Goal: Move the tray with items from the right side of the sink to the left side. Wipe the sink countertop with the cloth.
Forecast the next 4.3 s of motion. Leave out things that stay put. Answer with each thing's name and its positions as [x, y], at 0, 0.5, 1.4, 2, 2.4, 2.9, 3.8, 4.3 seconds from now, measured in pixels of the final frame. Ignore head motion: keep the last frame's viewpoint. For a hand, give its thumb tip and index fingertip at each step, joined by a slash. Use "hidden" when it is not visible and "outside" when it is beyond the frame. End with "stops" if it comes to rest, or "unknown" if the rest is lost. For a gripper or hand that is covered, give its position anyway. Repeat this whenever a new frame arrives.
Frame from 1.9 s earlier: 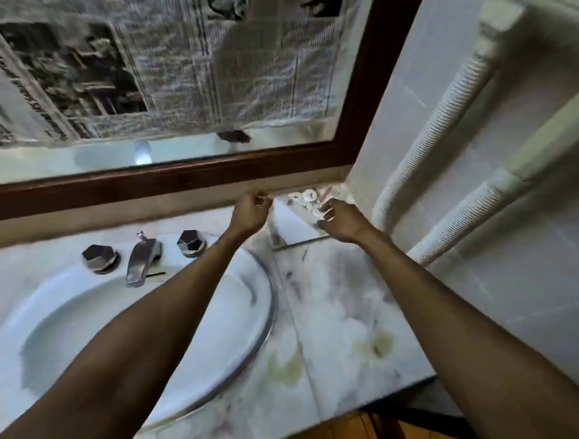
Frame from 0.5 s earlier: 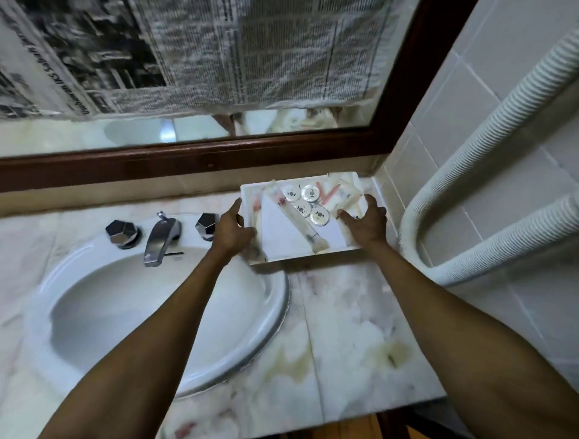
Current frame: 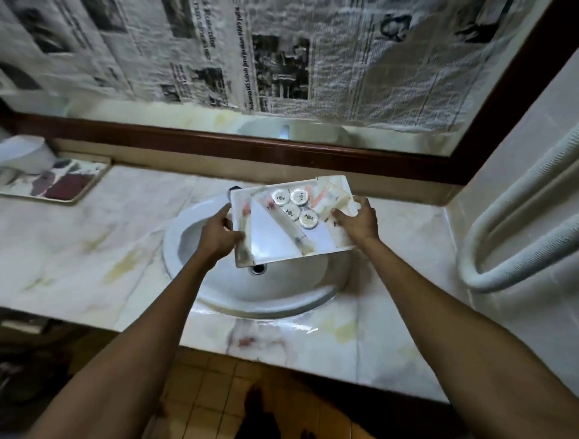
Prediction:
white tray with toiletries: [294, 220] [134, 224] outside outside outside outside outside outside
left hand: [241, 235]/[230, 203] [74, 257]/[58, 226] outside outside outside outside [26, 182]/[31, 183] [52, 173]/[57, 171]
right hand: [330, 212]/[349, 202] [173, 201]/[198, 192] [16, 213]/[36, 208] outside/[19, 213] outside outside/[4, 197] [90, 180]/[101, 177] [115, 188]/[132, 185]

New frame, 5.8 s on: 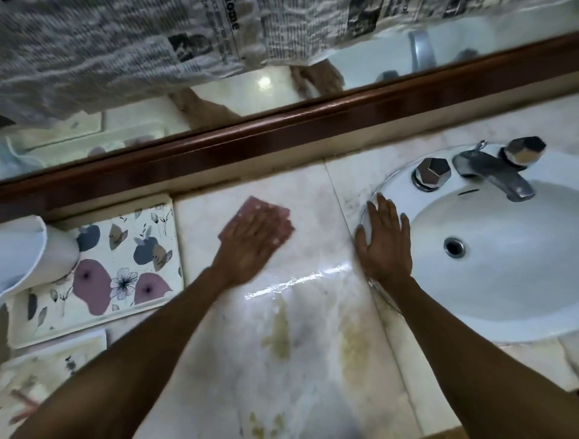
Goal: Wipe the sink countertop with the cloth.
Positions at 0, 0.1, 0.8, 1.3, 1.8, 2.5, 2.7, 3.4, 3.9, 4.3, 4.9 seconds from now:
maroon cloth: [257, 224] [250, 206] [276, 281] [261, 301] [240, 308] [289, 266] [324, 309] [354, 358] [368, 349] [215, 342] [212, 427]
left hand: [272, 239]/[277, 213] [270, 211]/[269, 186] [307, 293]/[303, 266] [292, 306]/[277, 281] [274, 305]/[249, 285] [321, 271]/[315, 250] [360, 329]/[356, 300] [392, 398]/[394, 363] [406, 388]/[405, 352] [243, 348]/[238, 320] outside/[232, 411]
right hand: [364, 227]/[373, 205] [365, 227]/[373, 205] [365, 229]/[372, 209] [372, 256]/[381, 226] [374, 255]/[383, 226] [373, 253]/[380, 226] [373, 254]/[379, 227] [387, 276]/[387, 247] [387, 276]/[386, 248] [362, 293]/[359, 266] [278, 347]/[271, 317]

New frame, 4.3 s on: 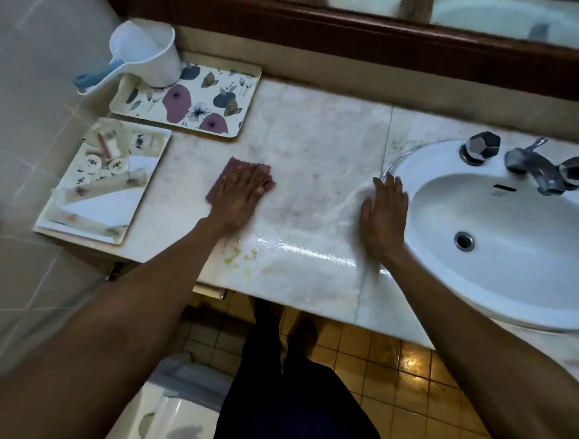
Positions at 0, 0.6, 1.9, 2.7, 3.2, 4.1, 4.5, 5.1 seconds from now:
maroon cloth: [240, 183] [205, 232] [195, 218] [212, 232] [270, 204] [360, 246] [408, 303] [553, 359]
left hand: [260, 188]/[265, 173] [228, 245]/[230, 221] [218, 228]/[217, 205] [231, 252]/[238, 226] [291, 217]/[290, 196] [377, 270]/[387, 244] [415, 336]/[435, 314] [570, 391]/outside
right hand: [370, 200]/[379, 182] [284, 204]/[290, 185] [291, 208]/[293, 189] [294, 211]/[296, 192] [369, 224]/[371, 209] [459, 279]/[463, 280] [508, 323]/[510, 304] outside

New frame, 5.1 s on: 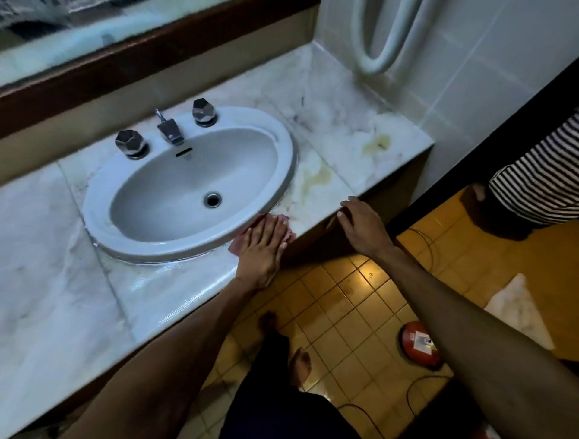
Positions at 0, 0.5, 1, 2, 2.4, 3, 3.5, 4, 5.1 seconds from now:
maroon cloth: [261, 235] [310, 167] [319, 151] [334, 137] [382, 143] [385, 143] [338, 144] [274, 95] [287, 62]
left hand: [282, 244]/[283, 220] [329, 170]/[322, 155] [333, 160]/[332, 142] [350, 144]/[349, 131] [398, 156]/[400, 142] [400, 157]/[403, 144] [358, 151]/[353, 134] [292, 93]/[281, 83] [305, 66]/[302, 56]
right hand: [341, 215]/[344, 206] [368, 187]/[370, 180] [396, 154]/[408, 144] [419, 150]/[418, 136] [427, 156]/[423, 143] [437, 166]/[436, 151] [380, 141]/[387, 128] [346, 112]/[351, 103] [317, 86]/[329, 74]

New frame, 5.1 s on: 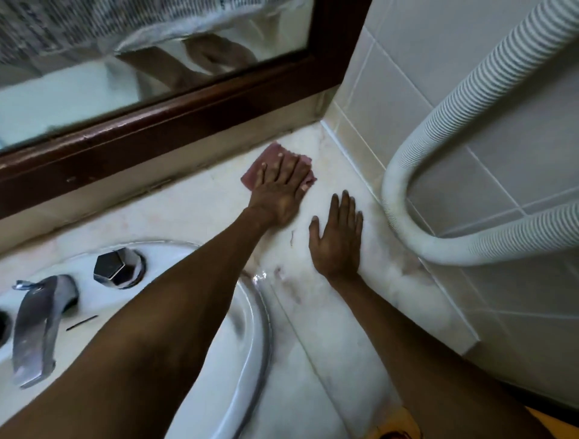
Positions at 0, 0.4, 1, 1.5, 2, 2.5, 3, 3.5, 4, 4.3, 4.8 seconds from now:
maroon cloth: [278, 169] [301, 154] [308, 157] [317, 203] [334, 252] [334, 293] [307, 437] outside outside outside outside
left hand: [305, 184]/[303, 160] [325, 171]/[330, 150] [325, 175]/[336, 155] [327, 225]/[342, 206] [343, 273]/[356, 247] [348, 295]/[345, 264] [317, 413]/[311, 375] outside outside outside outside
right hand: [319, 219]/[340, 198] [319, 219]/[339, 198] [319, 219]/[339, 198] [342, 263]/[352, 238] [363, 300]/[373, 274] [369, 308]/[377, 280] [356, 327]/[352, 297] [217, 435]/[205, 411] outside outside outside

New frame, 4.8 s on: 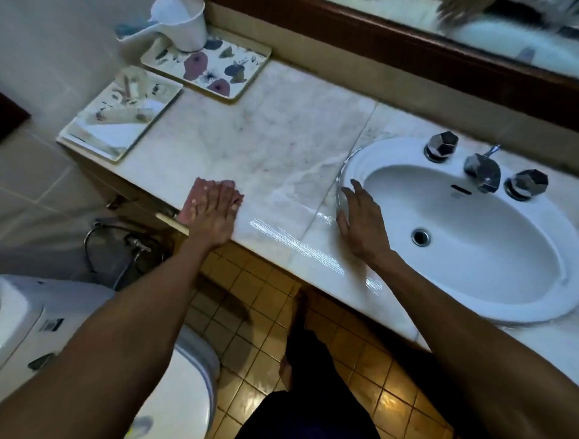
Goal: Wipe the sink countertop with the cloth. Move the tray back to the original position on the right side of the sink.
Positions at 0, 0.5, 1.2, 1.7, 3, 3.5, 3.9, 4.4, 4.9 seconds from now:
white tray with toiletries: [121, 112] [121, 112] [121, 112] [121, 112] [118, 115] [124, 124] [141, 139] [218, 140] [388, 213]
maroon cloth: [209, 203] [210, 190] [213, 153] [265, 142] [270, 118] stops
left hand: [234, 206]/[226, 185] [230, 196]/[230, 175] [231, 155]/[230, 139] [277, 151]/[283, 132] [87, 128]/[53, 134] [97, 147]/[55, 135] [99, 158]/[67, 135] [171, 155]/[148, 122] [327, 215]/[325, 158]
right hand: [342, 210]/[346, 191] [309, 155]/[317, 142] [308, 150]/[323, 136] [308, 149]/[321, 134] [148, 83]/[156, 83] [147, 90]/[164, 81] [166, 116]/[186, 108] [247, 130]/[265, 104] [444, 247]/[488, 228]

